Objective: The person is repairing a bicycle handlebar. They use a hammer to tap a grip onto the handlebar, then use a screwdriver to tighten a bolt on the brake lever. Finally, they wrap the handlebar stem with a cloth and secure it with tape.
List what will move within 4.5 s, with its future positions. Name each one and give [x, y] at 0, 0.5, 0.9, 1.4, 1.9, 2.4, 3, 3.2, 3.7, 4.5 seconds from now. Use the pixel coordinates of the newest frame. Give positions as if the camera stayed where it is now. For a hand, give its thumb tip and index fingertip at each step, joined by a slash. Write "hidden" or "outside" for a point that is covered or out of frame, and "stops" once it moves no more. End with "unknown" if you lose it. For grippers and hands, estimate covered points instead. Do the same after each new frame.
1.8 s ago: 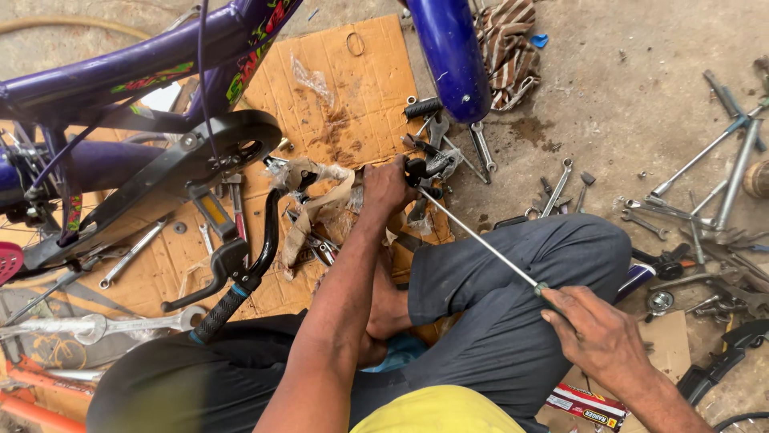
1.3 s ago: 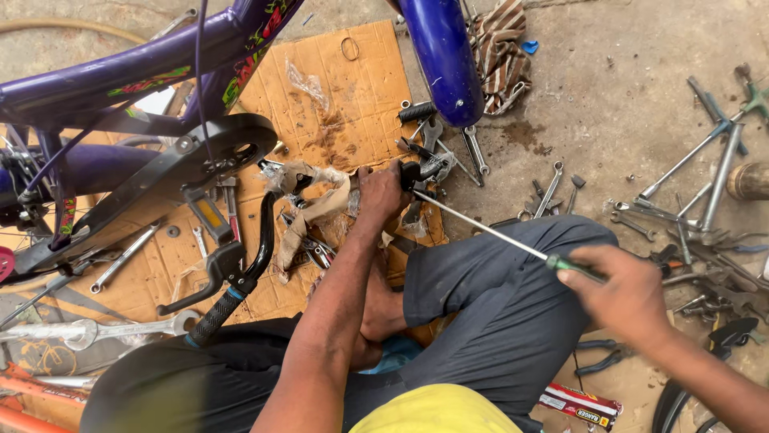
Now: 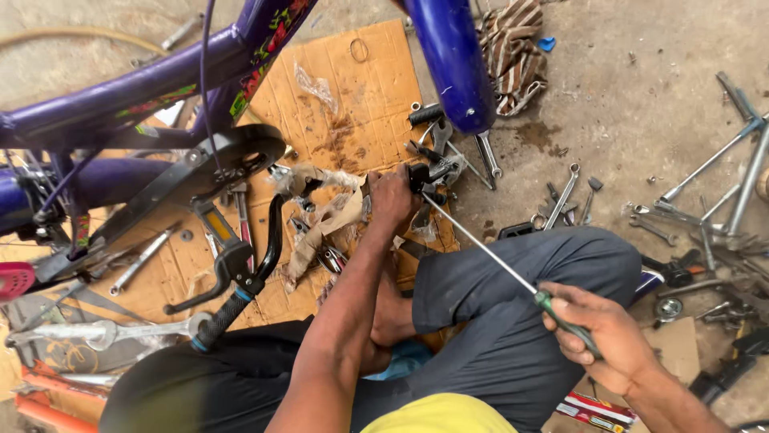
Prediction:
long green-handled screwdriver: [511, 272] [595, 211] [488, 129] stops
wrapped handlebar with stem and brake levers: [315, 180] [312, 180] [289, 193] [369, 225] [368, 258] [311, 285] [283, 299] [270, 291] [319, 240] [331, 223]
left hand: [413, 193]/[403, 175] [339, 194]/[341, 170] [286, 198]/[277, 196] [348, 238]/[339, 215] [372, 298]/[355, 264] [93, 292]/[154, 238] [81, 297]/[119, 269] [53, 299]/[78, 282] [158, 220]/[206, 192] [220, 194]/[235, 178]
right hand: [553, 309]/[540, 292] [609, 274]/[626, 253] [478, 254]/[481, 245] [373, 277]/[358, 258] [374, 292]/[359, 212] [308, 316]/[304, 276] [285, 319]/[289, 264] [276, 326]/[276, 270] [325, 229]/[323, 221] [334, 215]/[327, 211]

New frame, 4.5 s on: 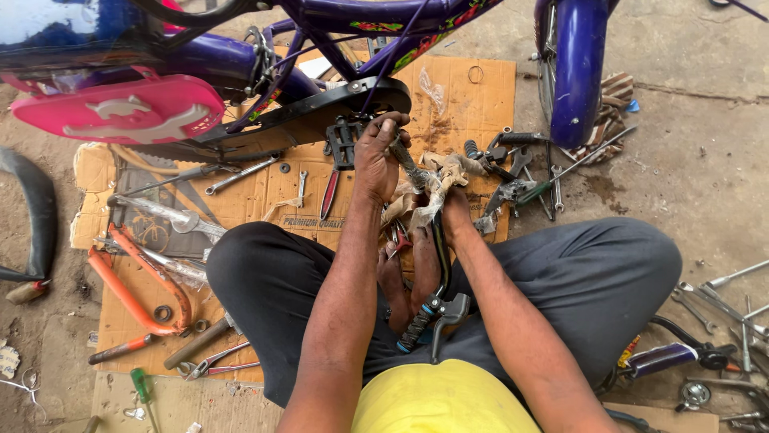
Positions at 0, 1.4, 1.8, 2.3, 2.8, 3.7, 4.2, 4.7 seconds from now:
wrapped handlebar with stem and brake levers: [437, 186] [439, 183] [470, 181] [524, 207] outside outside outside [691, 79]
purple child's bicycle with white basket: [354, 63] [354, 63] [354, 63] [354, 63] [354, 63] [376, 51] [354, 78] [260, 153]
left hand: [386, 121]/[396, 116] [365, 121]/[382, 118] [398, 132]/[413, 136] [581, 168]/[547, 165] [548, 74]/[536, 43] outside outside [399, 142]/[366, 115]
right hand: [431, 190]/[424, 188] [465, 174]/[437, 170] [462, 197]/[440, 176] [496, 216]/[486, 190] [720, 94]/outside outside outside [647, 17]/outside

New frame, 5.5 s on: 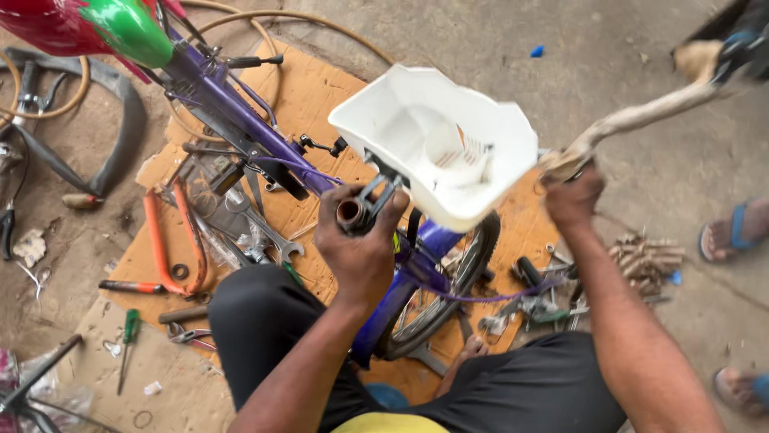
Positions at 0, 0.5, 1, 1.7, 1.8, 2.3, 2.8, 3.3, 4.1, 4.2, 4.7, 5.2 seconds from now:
wrapped handlebar with stem and brake levers: [571, 162] [491, 67] [526, 155] [468, 33] [404, 58] [272, 174] [284, 171] [269, 166] [265, 202] [271, 212] [277, 184] [305, 144]
purple child's bicycle with white basket: [306, 178] [284, 183] [242, 219] [277, 224] [272, 234] [260, 250] [255, 254] [255, 253] [250, 273] [248, 276] [239, 288] [232, 299]
left hand: [398, 199]/[368, 194] [400, 227]/[381, 192] [342, 232]/[303, 227] [384, 220]/[361, 211] [376, 247]/[362, 212] [316, 232]/[333, 206] [335, 238]/[332, 220] [302, 222]/[333, 207] [305, 223]/[342, 206] [302, 227]/[337, 207] [303, 230]/[336, 210] [286, 217]/[333, 205]
right hand: [550, 162]/[565, 154] [457, 180]/[464, 167] [406, 294]/[406, 273] [454, 56]/outside [401, 80]/[384, 24] [335, 176]/[216, 163] [346, 164]/[231, 156] [311, 165]/[225, 151] [296, 191]/[220, 197] [279, 207]/[217, 215] [303, 175]/[232, 187] [248, 110]/[231, 96]

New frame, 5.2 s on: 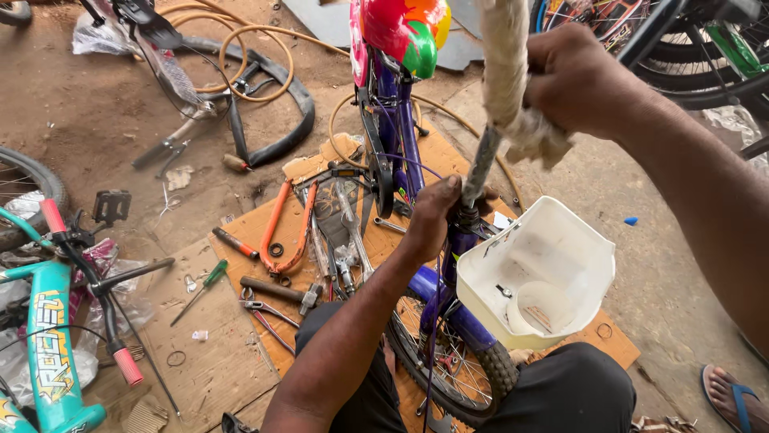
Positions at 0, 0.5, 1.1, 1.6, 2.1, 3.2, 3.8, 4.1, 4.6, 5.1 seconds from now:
wrapped handlebar with stem and brake levers: [523, 126] [505, 137] [499, 129] [501, 129] [499, 134] [493, 122] [489, 121] [470, 99] [488, 109] [494, 119]
left hand: [455, 174]/[484, 186] [496, 156]/[494, 155] [490, 152]/[492, 154] [485, 153]/[488, 154] [485, 157]/[485, 161] [480, 150]/[485, 152] [484, 151]/[483, 155] [465, 128]/[472, 137] [479, 138]/[486, 143] [480, 148]/[482, 157]
right hand: [511, 89]/[501, 79] [482, 83]/[485, 71] [471, 85]/[461, 66] [478, 79]/[476, 68] [466, 83]/[463, 70] [460, 77]/[461, 63] [476, 57]/[476, 40] [495, 184]/[480, 162] [475, 201]/[463, 178] [467, 208]/[467, 192]

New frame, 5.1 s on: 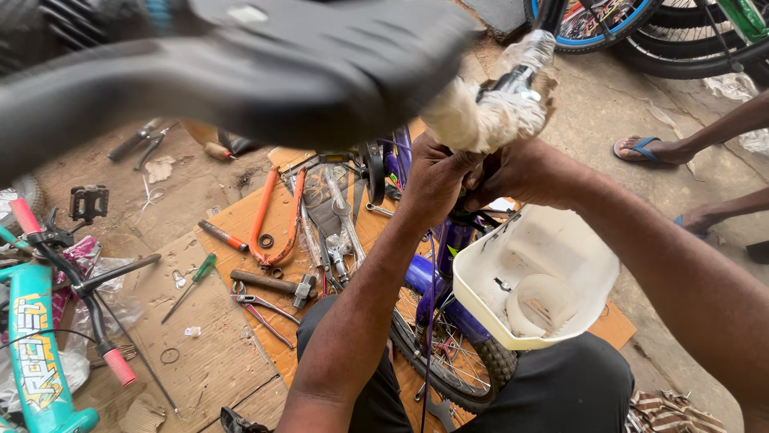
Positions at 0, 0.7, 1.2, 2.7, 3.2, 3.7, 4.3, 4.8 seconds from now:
wrapped handlebar with stem and brake levers: [495, 111] [489, 109] [493, 109] [463, 146] [466, 111] [465, 119] [498, 105] [507, 97]
purple child's bicycle with white basket: [408, 186] [408, 186] [408, 186] [408, 186] [409, 193] [411, 199] [413, 192] [414, 203]
left hand: [481, 143]/[484, 152] [475, 143]/[478, 155] [480, 146]/[488, 147] [441, 157]/[471, 143] [468, 169]/[473, 167] [469, 169]/[480, 177] [452, 157]/[482, 169] [473, 223]/[466, 191]
right hand: [469, 206]/[468, 188] [478, 198]/[469, 180] [482, 201]/[481, 183] [487, 153]/[463, 134] [461, 136]/[463, 113] [472, 135]/[469, 111] [484, 129]/[476, 119] [490, 119]/[478, 98]

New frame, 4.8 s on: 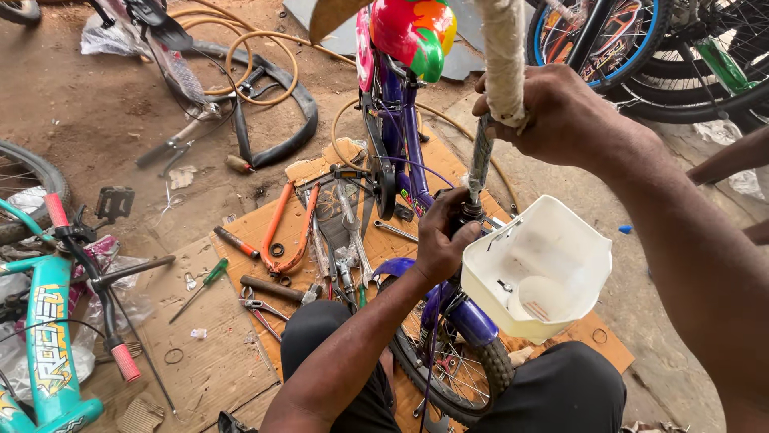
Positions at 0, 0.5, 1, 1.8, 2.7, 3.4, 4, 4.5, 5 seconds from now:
wrapped handlebar with stem and brake levers: [507, 111] [487, 124] [492, 126] [479, 136] [490, 123] [492, 134] stops
left hand: [473, 226]/[468, 197] [478, 215]/[472, 202] [472, 212]/[465, 191] [486, 159]/[485, 165] [484, 151]/[483, 150] [490, 161]/[486, 169] [487, 160]/[484, 167] [490, 154]/[487, 149] [486, 151]/[487, 145]
right hand: [492, 129]/[482, 110] [489, 137]/[481, 133] [494, 128]/[479, 120] [474, 157]/[455, 106] [470, 84]/[473, 73] [460, 93]/[449, 78] [470, 95]/[457, 75] [482, 92]/[470, 74] [484, 82]/[476, 74]

